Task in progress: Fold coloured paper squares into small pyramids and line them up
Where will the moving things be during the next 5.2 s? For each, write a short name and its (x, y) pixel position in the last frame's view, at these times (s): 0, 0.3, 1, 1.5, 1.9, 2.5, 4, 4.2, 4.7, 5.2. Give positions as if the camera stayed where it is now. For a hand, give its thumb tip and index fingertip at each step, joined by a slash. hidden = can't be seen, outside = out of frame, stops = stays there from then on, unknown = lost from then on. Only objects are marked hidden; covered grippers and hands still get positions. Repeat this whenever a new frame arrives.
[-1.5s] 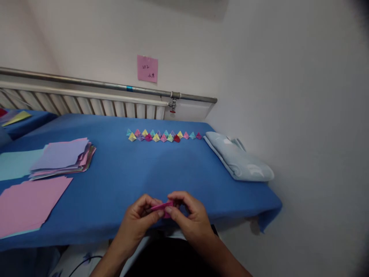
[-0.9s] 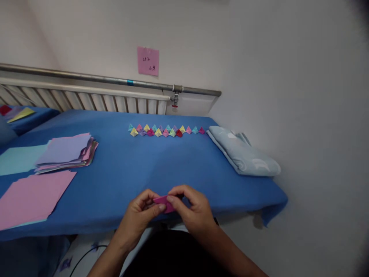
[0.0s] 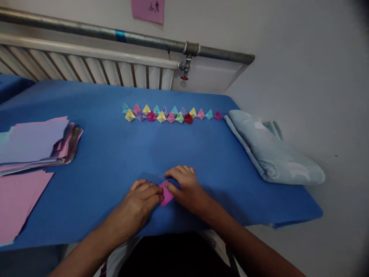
left hand: (156, 197)/(169, 199) (154, 198)/(166, 198) (154, 203)/(166, 195) (155, 195)/(162, 191) (156, 192)/(161, 190) (158, 195)/(164, 191) (157, 193)/(166, 192) (157, 192)/(167, 190) (157, 191)/(162, 191) (159, 186)/(162, 190)
right hand: (168, 182)/(165, 182) (175, 205)/(165, 201) (172, 200)/(166, 199) (175, 198)/(170, 199) (176, 192)/(171, 193) (176, 192)/(171, 194) (175, 191)/(171, 195) (175, 191)/(171, 195) (176, 191)/(171, 195) (176, 188)/(173, 193)

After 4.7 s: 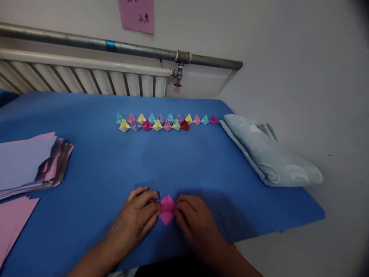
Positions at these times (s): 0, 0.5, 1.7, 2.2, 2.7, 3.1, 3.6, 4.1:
magenta folded paper square: (167, 209) (167, 209) (168, 209) (165, 209) (166, 210) (171, 211) (176, 204) (178, 217)
left hand: (158, 209)/(163, 208) (159, 203)/(162, 207) (161, 201)/(158, 204) (157, 202)/(152, 203) (153, 201)/(150, 199) (164, 199)/(172, 200) (174, 212)/(175, 202) (179, 223)/(166, 217)
right hand: (178, 207)/(173, 211) (177, 203)/(174, 209) (175, 202)/(175, 206) (176, 203)/(179, 205) (181, 207)/(181, 207) (184, 207)/(183, 205) (193, 206)/(191, 197) (181, 221)/(175, 220)

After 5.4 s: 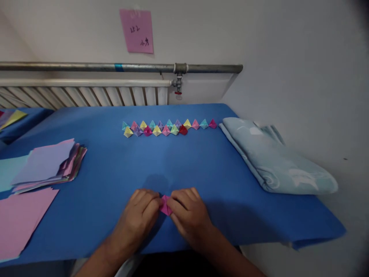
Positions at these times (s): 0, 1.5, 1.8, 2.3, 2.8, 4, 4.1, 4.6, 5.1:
magenta folded paper square: (165, 205) (163, 209) (164, 208) (163, 208) (163, 211) (162, 211) (163, 212) (161, 215) (161, 217)
left hand: (157, 204)/(163, 204) (156, 213)/(157, 216) (156, 212)/(157, 214) (154, 211)/(157, 215) (154, 210)/(152, 214) (153, 224)/(165, 216) (152, 225)/(165, 216) (143, 235)/(157, 217) (148, 231)/(156, 222)
right hand: (169, 205)/(166, 207) (173, 210)/(172, 214) (173, 210)/(173, 214) (173, 208)/(174, 213) (172, 211)/(175, 213) (175, 217)/(165, 212) (176, 223)/(165, 213) (168, 239)/(166, 216) (168, 245)/(165, 223)

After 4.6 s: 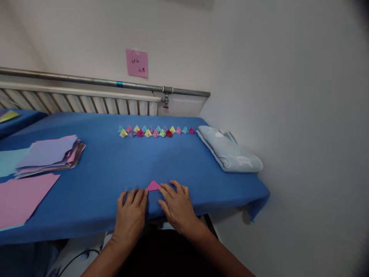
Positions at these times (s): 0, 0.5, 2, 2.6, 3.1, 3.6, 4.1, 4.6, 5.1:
magenta folded paper square: (153, 186) (153, 187) (143, 202) (144, 210) (139, 190) (136, 193) (132, 197) (129, 195) (129, 201)
left hand: (139, 201)/(150, 190) (143, 196)/(149, 192) (142, 201)/(141, 198) (142, 206)/(143, 203) (137, 191)/(141, 189) (129, 193)/(136, 192) (124, 198)/(132, 195) (127, 195)/(129, 190) (125, 196)/(127, 203)
right hand: (159, 199)/(157, 187) (158, 203)/(156, 190) (143, 208)/(139, 200) (147, 208)/(142, 205) (145, 190)/(138, 192) (137, 191)/(132, 193) (138, 194)/(133, 193) (128, 201)/(133, 192) (125, 208)/(127, 216)

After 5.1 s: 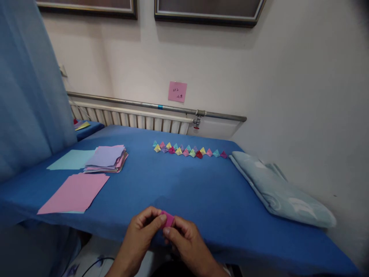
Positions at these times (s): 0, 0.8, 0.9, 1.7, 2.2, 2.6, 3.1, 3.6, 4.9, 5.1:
magenta folded paper square: (168, 220) (163, 222) (165, 223) (169, 221) (163, 221) (168, 226) (174, 223) stops
left hand: (166, 214)/(165, 221) (164, 212)/(159, 226) (165, 213)/(160, 226) (170, 216)/(166, 228) (166, 209)/(162, 218) (169, 211)/(168, 218) (168, 224)/(176, 224) (168, 229)/(177, 224) (171, 227)/(177, 225) (171, 224)/(177, 224)
right hand: (165, 227)/(164, 236) (164, 229)/(165, 241) (165, 229)/(165, 240) (166, 226)/(166, 237) (174, 224)/(173, 232) (178, 228)/(168, 226) (178, 228)/(172, 225) (179, 232)/(173, 225) (178, 225)/(174, 225) (178, 227)/(175, 226)

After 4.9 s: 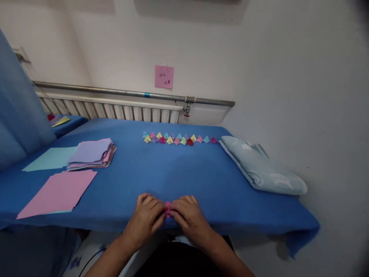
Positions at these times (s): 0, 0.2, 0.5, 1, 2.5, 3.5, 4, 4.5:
left hand: (164, 213)/(169, 211) (164, 211)/(169, 210) (163, 211)/(168, 210) (163, 209)/(166, 209) (162, 202)/(162, 208) (162, 218)/(174, 207) (162, 221)/(173, 208) (161, 223)/(173, 209)
right hand: (170, 211)/(167, 211) (170, 212)/(168, 211) (171, 213)/(167, 209) (171, 210)/(169, 210) (175, 204)/(175, 210) stops

